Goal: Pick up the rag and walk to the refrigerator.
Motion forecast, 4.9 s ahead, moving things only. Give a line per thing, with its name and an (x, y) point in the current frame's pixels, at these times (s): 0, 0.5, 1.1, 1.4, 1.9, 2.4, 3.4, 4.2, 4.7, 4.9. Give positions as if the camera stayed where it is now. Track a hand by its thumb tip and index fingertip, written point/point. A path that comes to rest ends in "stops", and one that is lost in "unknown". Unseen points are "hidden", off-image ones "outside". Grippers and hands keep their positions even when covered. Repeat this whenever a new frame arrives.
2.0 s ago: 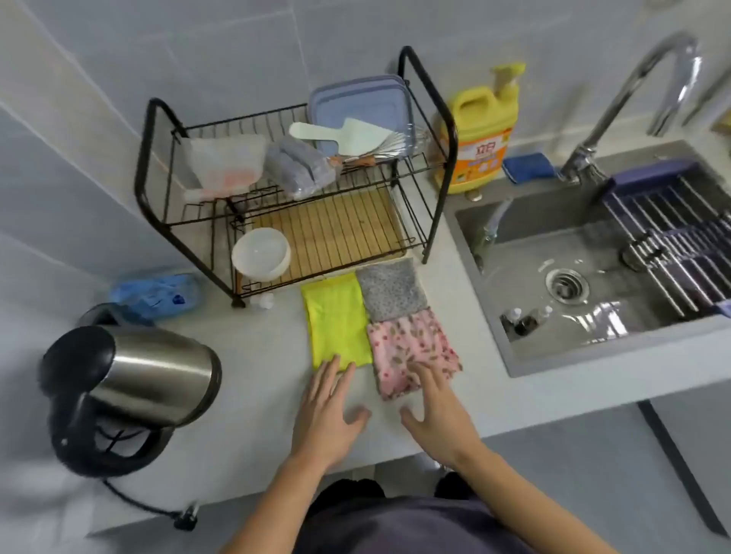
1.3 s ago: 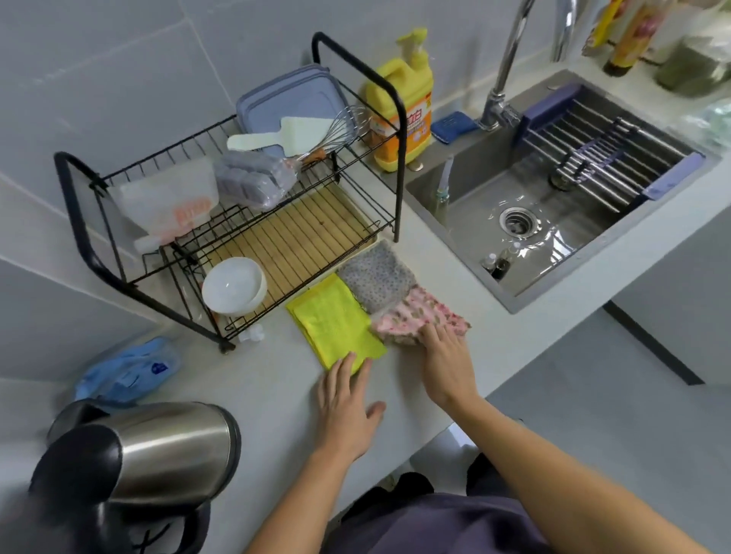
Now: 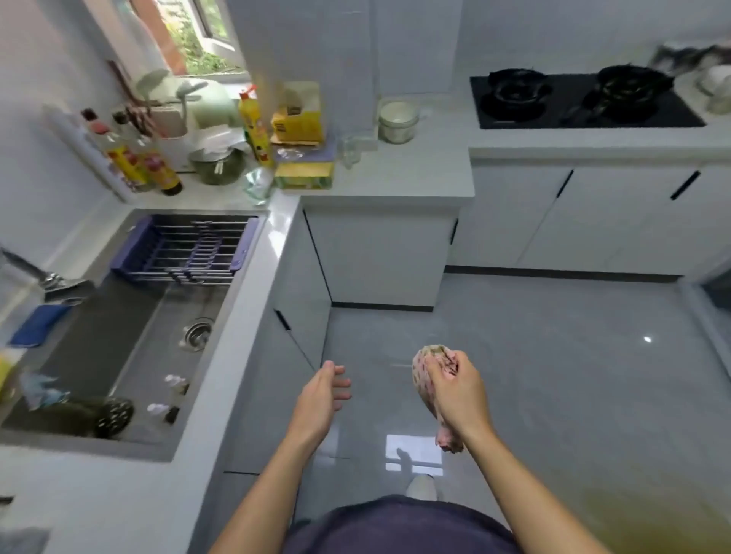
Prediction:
pink patterned rag: (433, 386) (542, 361) (648, 282) (693, 264) outside outside outside outside hidden hidden
left hand: (327, 364)/(346, 373) (450, 307)/(462, 324) (583, 233)/(585, 251) (621, 224)/(623, 241) outside outside outside outside unknown
right hand: (430, 358)/(434, 358) (555, 340)/(550, 344) (669, 281)/(651, 285) (716, 270)/(697, 273) outside outside outside outside unknown

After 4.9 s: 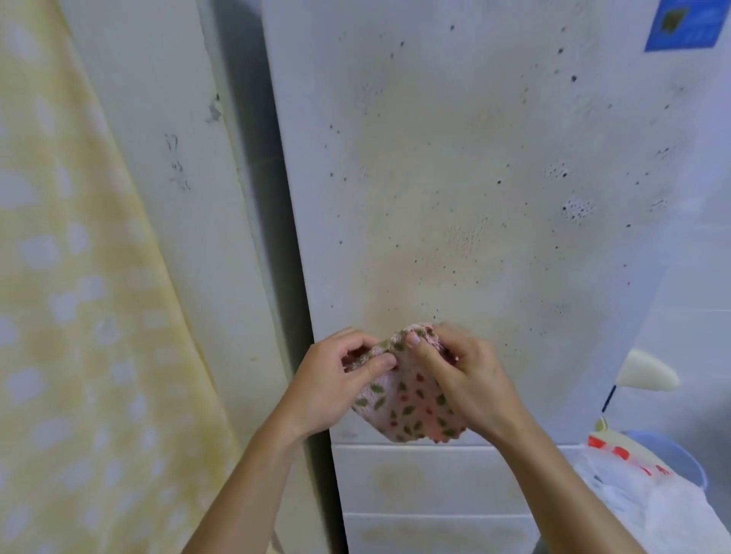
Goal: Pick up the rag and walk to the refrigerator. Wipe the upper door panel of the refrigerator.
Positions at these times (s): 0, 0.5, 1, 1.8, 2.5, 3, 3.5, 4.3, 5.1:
pink patterned rag: (404, 388) (403, 311) (424, 136) outside (331, 75) (351, 42) outside outside outside
left hand: (393, 352)/(389, 357) (388, 248)/(387, 238) (325, 107)/(324, 90) (211, 41)/outside (206, 39)/outside (267, 21)/outside (294, 47)/outside (349, 39)/outside (400, 37)/outside
right hand: (413, 335)/(431, 369) (406, 255)/(398, 258) (451, 34)/(436, 61) (274, 25)/outside (309, 100)/(305, 26) (319, 73)/outside outside outside outside

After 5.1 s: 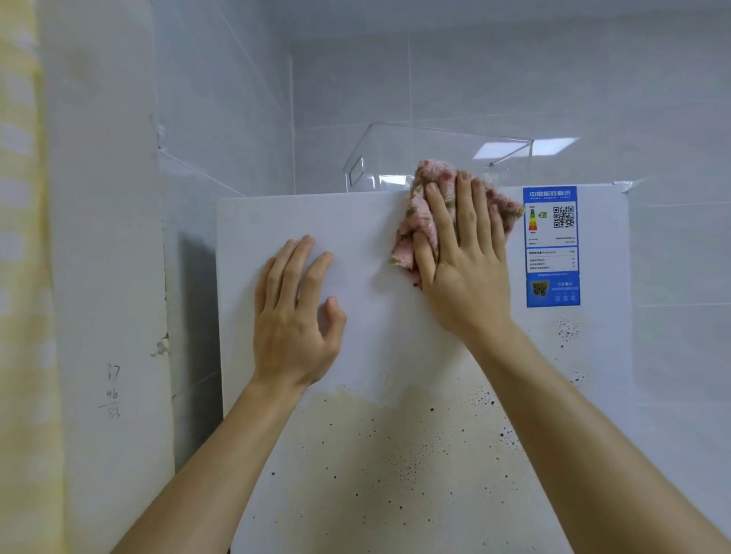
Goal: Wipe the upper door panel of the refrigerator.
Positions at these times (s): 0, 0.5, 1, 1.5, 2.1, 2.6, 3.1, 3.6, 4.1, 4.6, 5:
pink patterned rag: (448, 219) (482, 299) (512, 291) (551, 240) (583, 226) (585, 345) (576, 279) (490, 290) (409, 353) (380, 251) (344, 345)
left hand: (328, 292)/(320, 249) (352, 292)/(341, 245) (371, 291)/(357, 238) (397, 294)/(387, 244) (418, 299)/(395, 248) (416, 296)/(395, 247) (392, 301)/(382, 249) (368, 305)/(365, 257) (311, 314)/(308, 266) (270, 314)/(264, 265) (251, 323)/(250, 274)
right hand: (425, 232)/(444, 182) (464, 313)/(472, 273) (491, 311)/(518, 266) (537, 258)/(556, 213) (561, 236)/(586, 193) (578, 357)/(611, 320) (545, 291)/(566, 249) (459, 302)/(470, 260) (387, 369)/(391, 321) (357, 268)/(364, 222) (327, 357)/(328, 312)

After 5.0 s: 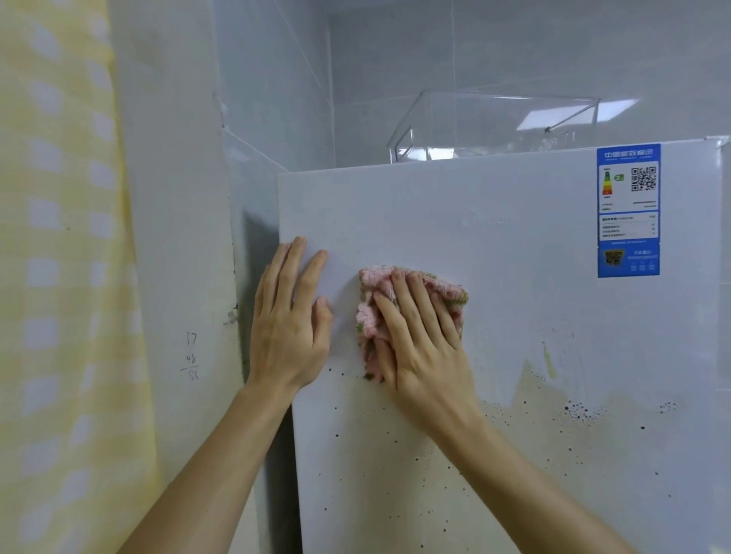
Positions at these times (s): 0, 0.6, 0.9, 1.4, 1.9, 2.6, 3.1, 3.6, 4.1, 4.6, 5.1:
pink patterned rag: (405, 316) (355, 295) (350, 327) (316, 312) (305, 326) (319, 353) (321, 429) (371, 323) (406, 337) (443, 386) (496, 267)
left hand: (315, 295)/(314, 248) (268, 306)/(272, 250) (264, 308)/(266, 255) (252, 315)/(254, 255) (247, 323)/(230, 269) (246, 343)/(219, 294) (250, 351)/(224, 306) (297, 340)/(276, 295) (311, 342)/(314, 295) (334, 342)/(322, 296) (363, 338)/(364, 288)
right hand: (388, 328)/(389, 284) (332, 312)/(338, 265) (350, 339)/(335, 299) (315, 315)/(312, 305) (309, 327)/(311, 321) (324, 351)/(323, 345) (334, 432)/(325, 424) (393, 327)/(382, 313) (434, 341)/(416, 325) (447, 400)/(439, 380) (512, 281)/(511, 256)

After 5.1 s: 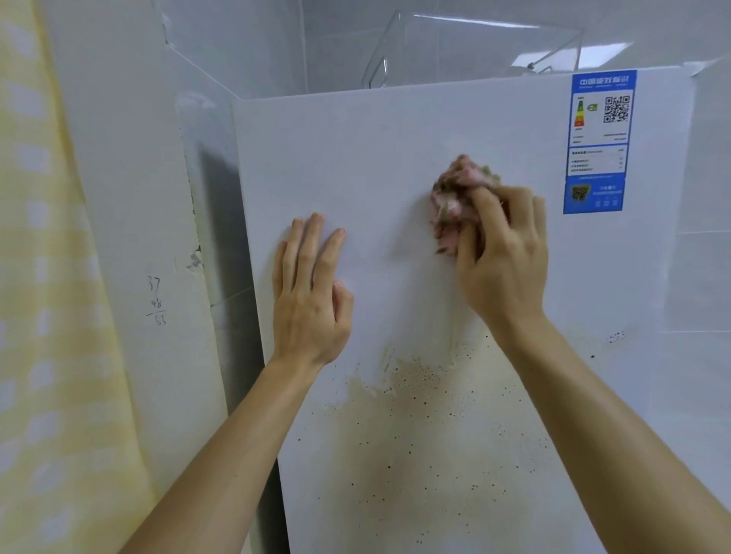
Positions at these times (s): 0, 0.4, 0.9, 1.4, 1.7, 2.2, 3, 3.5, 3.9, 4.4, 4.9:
pink patterned rag: (463, 203) (452, 318) (489, 258) (532, 229) (528, 308) (598, 209) (602, 219) (523, 284) (453, 297) (464, 217) (407, 333)
left hand: (329, 278)/(330, 227) (362, 279)/(358, 227) (383, 278)/(379, 225) (405, 284)/(403, 227) (407, 281)/(401, 229) (418, 280)/(411, 230) (438, 285)/(436, 230) (438, 284)/(425, 228) (409, 299)/(396, 234) (386, 301)/(370, 238) (358, 310)/(349, 246)
right hand: (477, 216)/(478, 191) (458, 329)/(461, 307) (504, 262)/(494, 240) (554, 239)/(544, 215) (542, 309)/(535, 293) (624, 222)/(612, 197) (622, 238)/(612, 203) (544, 292)/(543, 272) (477, 296)/(472, 291) (478, 223)/(478, 204) (426, 339)/(420, 324)

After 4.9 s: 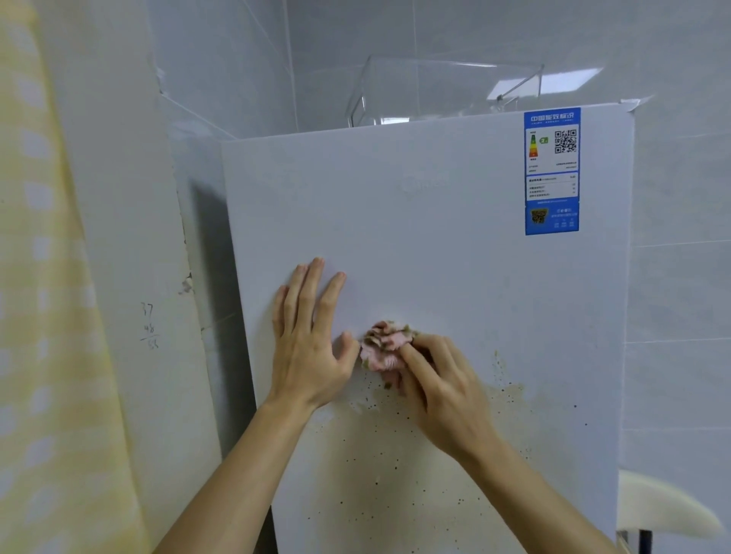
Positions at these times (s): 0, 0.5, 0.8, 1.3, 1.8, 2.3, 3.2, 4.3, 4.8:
pink patterned rag: (387, 351) (357, 324) (355, 375) (321, 370) (297, 303) (270, 444) (298, 361) (351, 399) (399, 322)
left hand: (342, 330)/(331, 270) (295, 339)/(297, 276) (297, 344)/(295, 282) (264, 353)/(268, 291) (247, 337)/(239, 293) (233, 352)/(204, 302) (244, 350)/(217, 306) (294, 360)/(276, 315) (322, 360)/(309, 313)
right hand: (405, 356)/(400, 342) (382, 328)/(379, 318) (383, 371)/(377, 366) (359, 372)/(346, 383) (327, 303)/(318, 293) (288, 445)/(280, 442) (323, 349)/(320, 363) (386, 397)/(380, 412) (429, 324)/(421, 326)

